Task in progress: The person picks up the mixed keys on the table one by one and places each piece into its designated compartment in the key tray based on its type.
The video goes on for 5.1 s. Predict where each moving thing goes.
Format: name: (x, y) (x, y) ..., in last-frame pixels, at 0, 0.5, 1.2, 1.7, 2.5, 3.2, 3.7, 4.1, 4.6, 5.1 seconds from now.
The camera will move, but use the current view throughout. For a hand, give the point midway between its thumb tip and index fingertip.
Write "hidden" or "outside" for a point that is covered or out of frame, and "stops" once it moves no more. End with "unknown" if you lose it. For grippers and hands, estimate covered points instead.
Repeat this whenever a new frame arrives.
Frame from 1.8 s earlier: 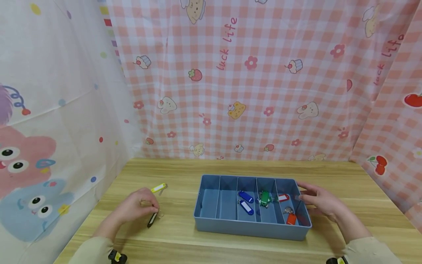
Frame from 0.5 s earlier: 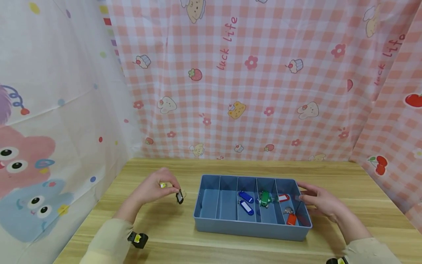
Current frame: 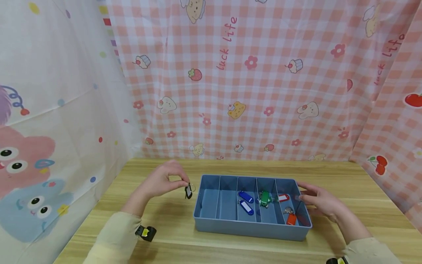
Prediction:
black key tag with ring: (189, 192) (201, 187) (219, 189) (224, 192) (226, 195) (230, 203) stops
left hand: (188, 182) (201, 176) (219, 178) (225, 181) (227, 183) (225, 181) (219, 181) (207, 176) (192, 173) (182, 175)

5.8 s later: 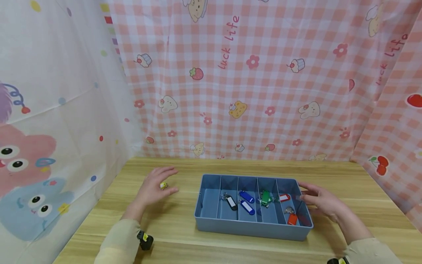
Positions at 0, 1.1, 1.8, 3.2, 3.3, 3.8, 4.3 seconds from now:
yellow key tag with ring: (163, 185) (163, 185) (163, 184) hidden hidden (175, 186) (180, 185)
left hand: (178, 178) (168, 180) (167, 182) (172, 183) (172, 182) (178, 178) (183, 175)

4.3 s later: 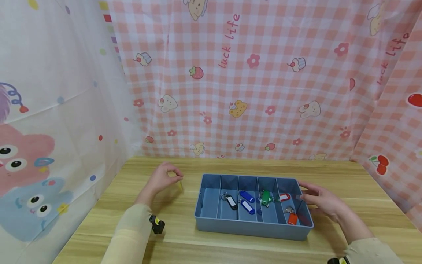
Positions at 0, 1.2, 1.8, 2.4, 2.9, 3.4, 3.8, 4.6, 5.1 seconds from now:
yellow key tag with ring: (181, 186) (196, 180) (202, 184) (206, 190) (208, 195) (208, 198) (208, 200) (210, 208) (210, 208)
left hand: (183, 175) (197, 170) (205, 174) (210, 180) (211, 185) (212, 188) (211, 190) (209, 187) (199, 186)

